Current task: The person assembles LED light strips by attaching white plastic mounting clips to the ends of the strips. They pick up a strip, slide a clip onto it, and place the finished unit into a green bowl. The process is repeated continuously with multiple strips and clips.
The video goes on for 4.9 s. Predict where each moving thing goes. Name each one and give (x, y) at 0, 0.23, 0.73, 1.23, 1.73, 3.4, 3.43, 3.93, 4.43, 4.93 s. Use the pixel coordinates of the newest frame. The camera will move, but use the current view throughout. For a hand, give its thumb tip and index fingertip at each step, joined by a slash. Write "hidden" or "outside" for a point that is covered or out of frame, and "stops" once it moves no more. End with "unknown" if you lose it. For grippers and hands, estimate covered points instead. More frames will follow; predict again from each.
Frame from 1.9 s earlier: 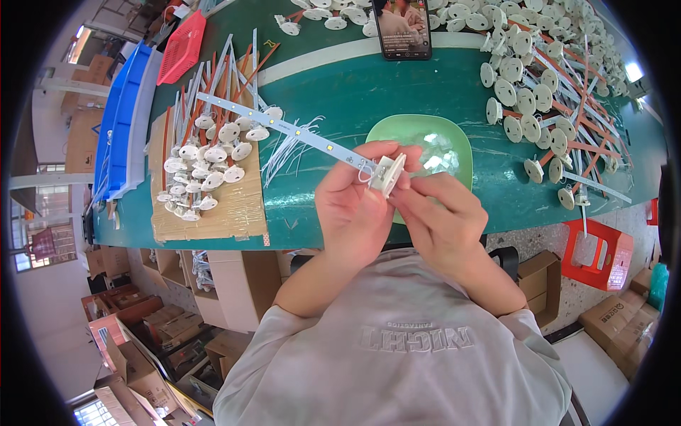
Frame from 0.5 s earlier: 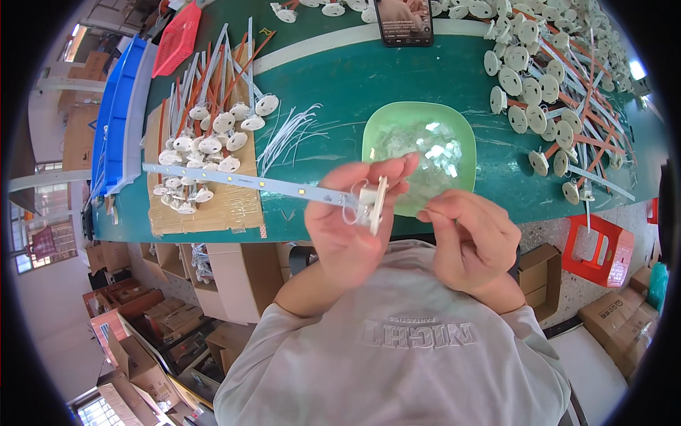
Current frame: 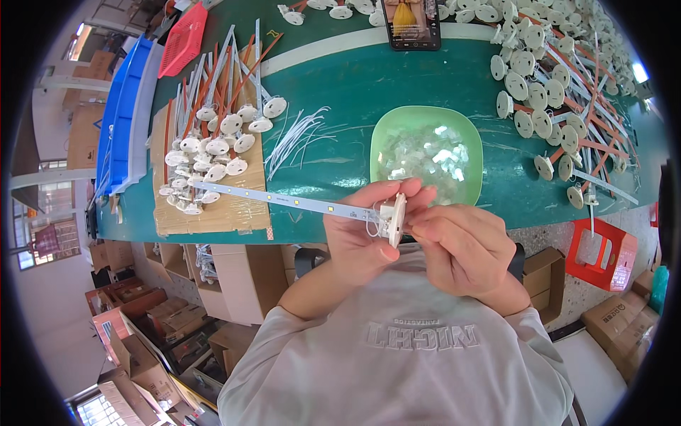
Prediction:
LED strip with round white base: (298, 202) (294, 202) (291, 201) (283, 188) hidden hidden hidden hidden hidden hidden
LED strip with round white base: (598, 182) (598, 182) (598, 182) (598, 182) (598, 182) (316, 136) (306, 143) (264, 133) (273, 121) (282, 117)
left hand: (379, 271)/(385, 176) (392, 268)/(394, 182) (397, 256)/(396, 189) (383, 255)/(388, 179) (179, 140)/(163, 142) (361, 244)/(385, 200) (360, 241)/(381, 195) (349, 212)/(364, 168) (346, 198)/(362, 140) (348, 192)/(365, 141)
right hand: (416, 228)/(420, 221) (421, 227)/(418, 223) (414, 227)/(410, 223) (398, 230)/(399, 226) (596, 157)/(602, 154) (392, 240)/(388, 229) (393, 236)/(388, 224) (439, 176)/(429, 162) (448, 168)/(443, 157) (445, 166)/(440, 160)

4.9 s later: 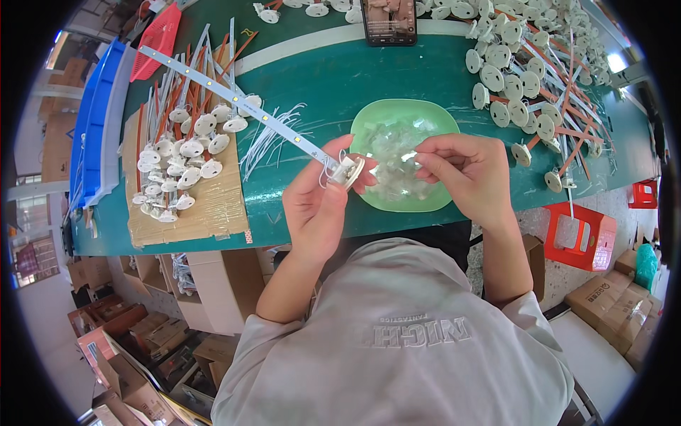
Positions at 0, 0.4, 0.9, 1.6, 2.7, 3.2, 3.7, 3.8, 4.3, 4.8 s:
LED strip with round white base: (259, 114) (263, 106) (269, 172) (238, 216) (259, 220) (262, 221) (250, 194) (190, 157) hidden hidden
bunch of LED strips with white bases: (186, 134) (186, 134) (186, 134) (186, 134) (186, 134) (186, 134) (186, 134) (186, 134) (186, 134) (182, 121)
small clear plastic piece: (409, 157) (414, 153) (368, 173) hidden hidden hidden hidden hidden hidden hidden
left hand: (333, 185)/(345, 135) (339, 172)/(349, 116) (346, 187)/(337, 115) (247, 323)/(257, 180) (340, 295)/(347, 187) (350, 285)/(361, 188) (346, 247)/(358, 178) (268, 179)/(267, 139) (123, 142)/(117, 138) (194, 114)/(180, 103)
right hand: (425, 157)/(420, 152) (420, 156)/(411, 142) (383, 197)/(374, 177) (372, 231)/(377, 217) (397, 228)/(395, 222) (399, 226)/(396, 222) (368, 231)/(368, 221) (368, 223)/(376, 210) (557, 181)/(570, 172) (558, 146)/(565, 135)

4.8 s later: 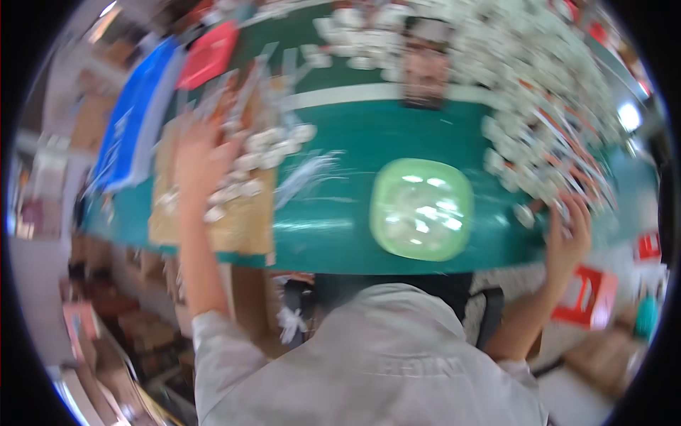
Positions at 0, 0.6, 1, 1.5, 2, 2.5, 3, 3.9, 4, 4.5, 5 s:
LED strip with round white base: hidden hidden hidden hidden hidden hidden hidden (571, 160) (570, 159) (541, 197) (377, 171)
bunch of LED strips with white bases: (226, 144) (209, 149) (230, 140) (205, 148) (198, 154) (207, 153) stops
left hand: (236, 139)/(224, 126) (284, 101)/(262, 105) (211, 89)/(206, 86) (296, 136)/(285, 131) (245, 169)/(245, 155) (366, 256)/(363, 246) (364, 235)/(362, 233) (376, 253)/(373, 251) (379, 254)/(377, 252) (389, 260)/(388, 260) (371, 299)/(407, 260)
right hand: (558, 207)/(566, 196) (554, 207)/(558, 198) (566, 225)/(569, 219) (573, 229)/(577, 222) (566, 224)/(574, 218) (585, 137)/(588, 128) (546, 246)/(561, 229) (551, 182)/(561, 172) (553, 184)/(562, 176) (506, 206)/(520, 205) (399, 292)/(405, 289)

